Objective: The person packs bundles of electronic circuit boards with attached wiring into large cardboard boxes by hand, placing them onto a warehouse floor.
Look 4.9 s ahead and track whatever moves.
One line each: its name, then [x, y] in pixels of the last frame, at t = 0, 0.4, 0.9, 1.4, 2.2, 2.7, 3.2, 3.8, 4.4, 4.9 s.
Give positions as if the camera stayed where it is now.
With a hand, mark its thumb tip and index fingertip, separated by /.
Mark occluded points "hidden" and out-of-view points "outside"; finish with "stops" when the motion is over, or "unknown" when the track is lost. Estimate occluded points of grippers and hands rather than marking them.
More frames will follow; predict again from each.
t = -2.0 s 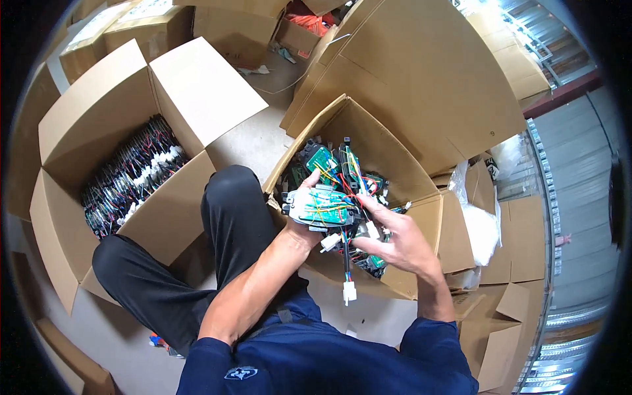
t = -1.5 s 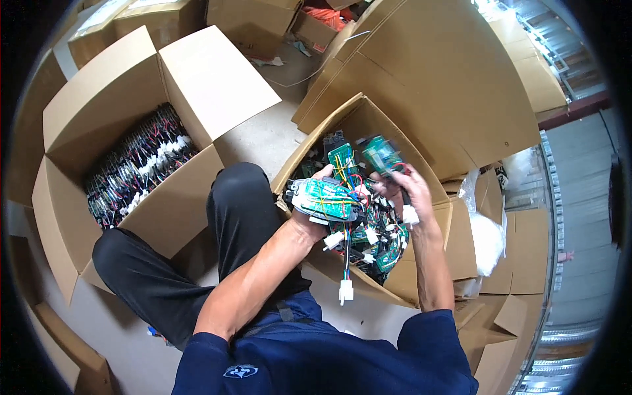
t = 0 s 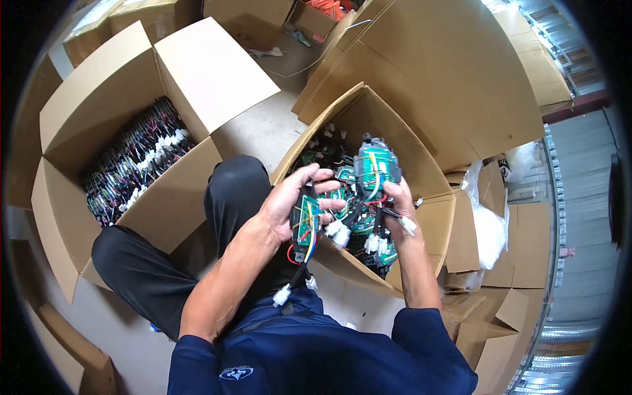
bundle of green circuit boards with wires: [375, 172] [354, 189] [293, 194] [254, 203] [253, 205] [243, 209] [157, 246] [127, 270] [144, 134] [152, 160]
left hand: [315, 163]/[331, 173] [352, 130]/[350, 127] [242, 155]/[307, 161] [236, 184]/[275, 173] [215, 178]/[273, 160] [179, 190]/[241, 175] [100, 234]/[117, 223] [124, 305]/[111, 291] [138, 146]/[141, 145] [147, 168]/[144, 171]
right hand: [386, 184]/[377, 164] [357, 203]/[364, 169] [287, 226]/[326, 160] [245, 248]/[305, 165] [392, 174]/[396, 166] [272, 238]/[282, 173] [181, 269]/[191, 208] [149, 283]/[149, 240] [148, 128]/[156, 119] [157, 156]/[164, 144]

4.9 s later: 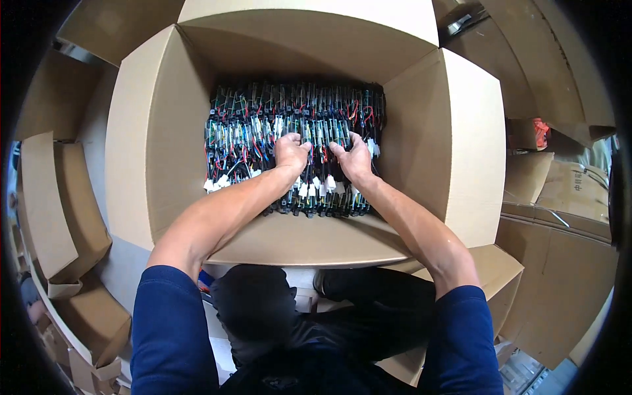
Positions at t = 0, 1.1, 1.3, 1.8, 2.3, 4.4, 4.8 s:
bundle of green circuit boards with wires: hidden hidden hidden hidden hidden [469, 337] [453, 347]
left hand: [309, 142]/[301, 139] [303, 147]/[296, 138] [347, 235]/[348, 212] [333, 280]/[340, 257] [340, 280]/[353, 258] [478, 320]/[488, 326] [461, 327]/[478, 332]
right hand: [332, 145]/[346, 135] [475, 229]/[455, 196] [509, 319]/[506, 307] [409, 351]/[421, 338] [430, 281]/[448, 277] [471, 325]/[475, 314] [448, 296]/[446, 295]

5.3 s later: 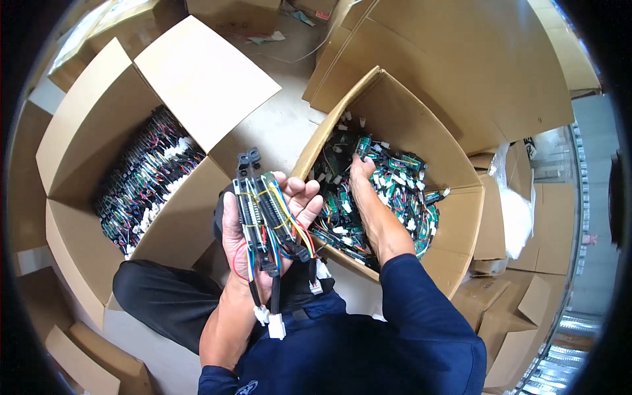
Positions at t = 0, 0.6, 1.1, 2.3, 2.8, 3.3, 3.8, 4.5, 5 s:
bundle of green circuit boards with wires: [267, 212] [320, 172] [306, 201] [297, 203] [307, 201] [287, 211] [193, 282] [153, 290] [164, 296]
left hand: [221, 190]/[287, 174] [274, 163]/[315, 152] [256, 178]/[301, 169] [228, 192]/[307, 168] [257, 186]/[312, 179] [227, 201]/[283, 188] [142, 294]/[189, 263] [135, 321]/[135, 307] [180, 324]/[146, 321]
right hand: [360, 152]/[361, 157] [352, 195]/[362, 161] [345, 228]/[350, 191] [409, 150]/[407, 153] [424, 153]/[425, 151] [333, 189]/[335, 154] [218, 306]/[223, 230] [172, 299]/[169, 251] [195, 313]/[182, 276]

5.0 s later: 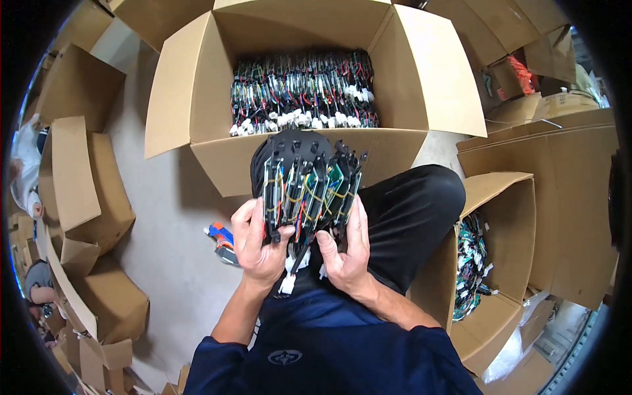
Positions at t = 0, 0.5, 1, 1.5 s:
bundle of green circuit boards with wires: [310, 193] [324, 35] [361, 70] [358, 92]
left hand: [297, 229]/[261, 197] [301, 82]/[275, 53] [353, 84]/[353, 83] [353, 96]/[347, 97]
right hand: [319, 231]/[350, 193] [372, 77]/[388, 43] [379, 72]/[380, 68] [377, 103]/[374, 95]

